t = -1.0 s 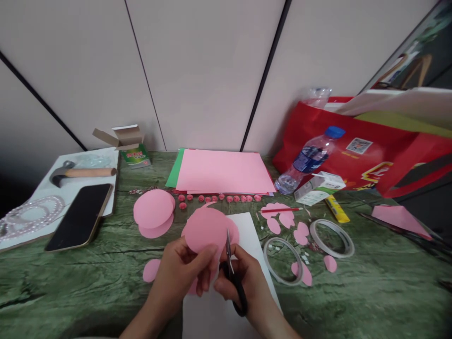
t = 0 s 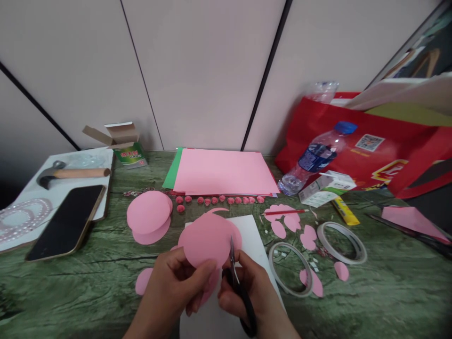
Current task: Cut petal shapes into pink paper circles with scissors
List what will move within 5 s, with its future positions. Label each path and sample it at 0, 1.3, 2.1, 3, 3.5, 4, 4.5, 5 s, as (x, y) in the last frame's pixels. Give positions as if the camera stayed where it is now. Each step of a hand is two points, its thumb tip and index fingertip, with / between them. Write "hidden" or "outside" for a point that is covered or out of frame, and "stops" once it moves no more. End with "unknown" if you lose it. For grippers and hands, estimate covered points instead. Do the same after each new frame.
black-handled scissors: (236, 282) (233, 302) (234, 302) (234, 304) (238, 305) (238, 300) (233, 307) (236, 306)
pink paper circle: (209, 241) (203, 257) (203, 255) (205, 258) (206, 259) (207, 254) (203, 260) (206, 262)
left hand: (218, 261)/(210, 281) (218, 276)/(202, 303) (215, 277)/(199, 300) (218, 281)/(201, 303) (216, 280)/(200, 300) (212, 274)/(201, 293) (214, 276)/(200, 301) (218, 281)/(201, 307)
right hand: (217, 303)/(225, 273) (208, 335)/(225, 276) (211, 322)/(226, 278) (206, 336)/(224, 277) outside/(227, 277) (213, 315)/(227, 273) (206, 338)/(222, 278) outside/(222, 272)

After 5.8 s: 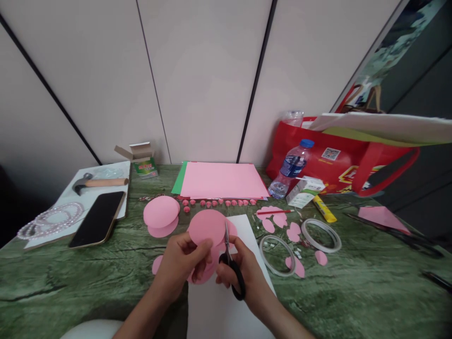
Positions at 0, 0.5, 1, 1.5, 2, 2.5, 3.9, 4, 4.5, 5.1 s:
black-handled scissors: (230, 261) (228, 263) (229, 262) (226, 264) (226, 264) (229, 266) (228, 267) stops
pink paper circle: (208, 230) (209, 235) (209, 233) (205, 229) (206, 234) (208, 234) (207, 236) (207, 236) (206, 234) (207, 239)
left hand: (214, 241)/(209, 260) (217, 247)/(207, 259) (215, 244)/(208, 255) (212, 239)/(204, 257) (215, 246)/(205, 257) (214, 247)/(203, 259) (216, 250)/(207, 261) (216, 250)/(207, 261) (214, 246)/(209, 266) (218, 255)/(205, 268)
right hand: (213, 266)/(220, 245) (207, 277)/(219, 243) (210, 276)/(221, 244) (209, 268)/(217, 248) (207, 278)/(219, 246) (210, 276)/(222, 246) (212, 274)/(220, 248) (212, 272)/(221, 248) (210, 275)/(219, 249) (206, 286)/(220, 248)

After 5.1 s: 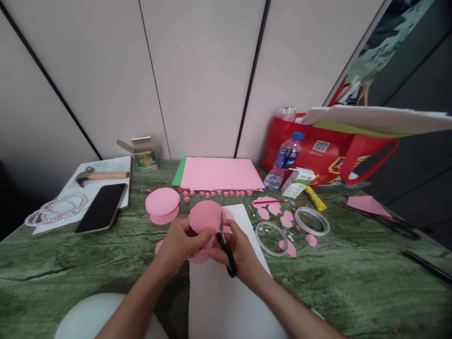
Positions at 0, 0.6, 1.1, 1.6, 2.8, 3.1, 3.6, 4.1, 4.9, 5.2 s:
right hand: (206, 257)/(218, 228) (209, 252)/(219, 227) (207, 258)/(218, 228) (209, 254)/(220, 226) (208, 255)/(219, 225) (209, 254)/(220, 225) (210, 248)/(218, 226) (208, 256)/(219, 225) (209, 249)/(218, 227) (208, 255)/(218, 225)

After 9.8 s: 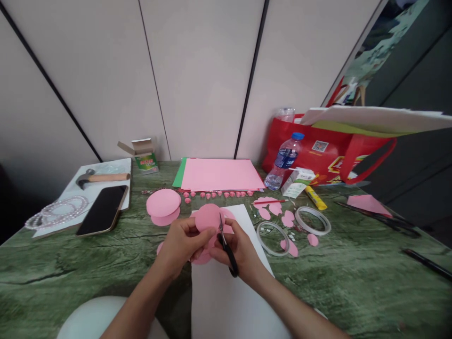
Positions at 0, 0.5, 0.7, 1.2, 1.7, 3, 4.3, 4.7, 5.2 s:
right hand: (207, 257)/(217, 225) (209, 249)/(219, 226) (210, 248)/(219, 226) (208, 257)/(218, 225) (210, 253)/(220, 226) (211, 256)/(221, 226) (205, 264)/(217, 242) (208, 266)/(217, 244) (209, 268)/(220, 247)

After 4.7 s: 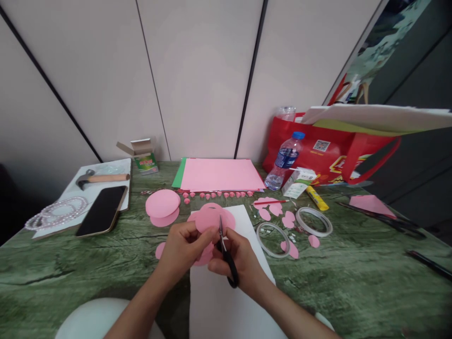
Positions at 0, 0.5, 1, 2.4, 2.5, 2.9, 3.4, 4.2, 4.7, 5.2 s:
left hand: (215, 229)/(213, 244) (213, 228)/(203, 245) (209, 223)/(203, 241) (215, 230)/(208, 247) (215, 230)/(207, 248) (213, 227)/(205, 246) (207, 221)/(202, 238) (217, 233)/(208, 252) (213, 228)/(203, 248) (207, 223)/(203, 241)
right hand: (205, 270)/(216, 247) (206, 271)/(218, 250) (206, 268)/(217, 251) (207, 269)/(216, 249) (207, 268)/(216, 249) (208, 262)/(216, 250) (209, 260)/(216, 251) (207, 268)/(215, 245) (209, 266)/(217, 249) (209, 263)/(216, 250)

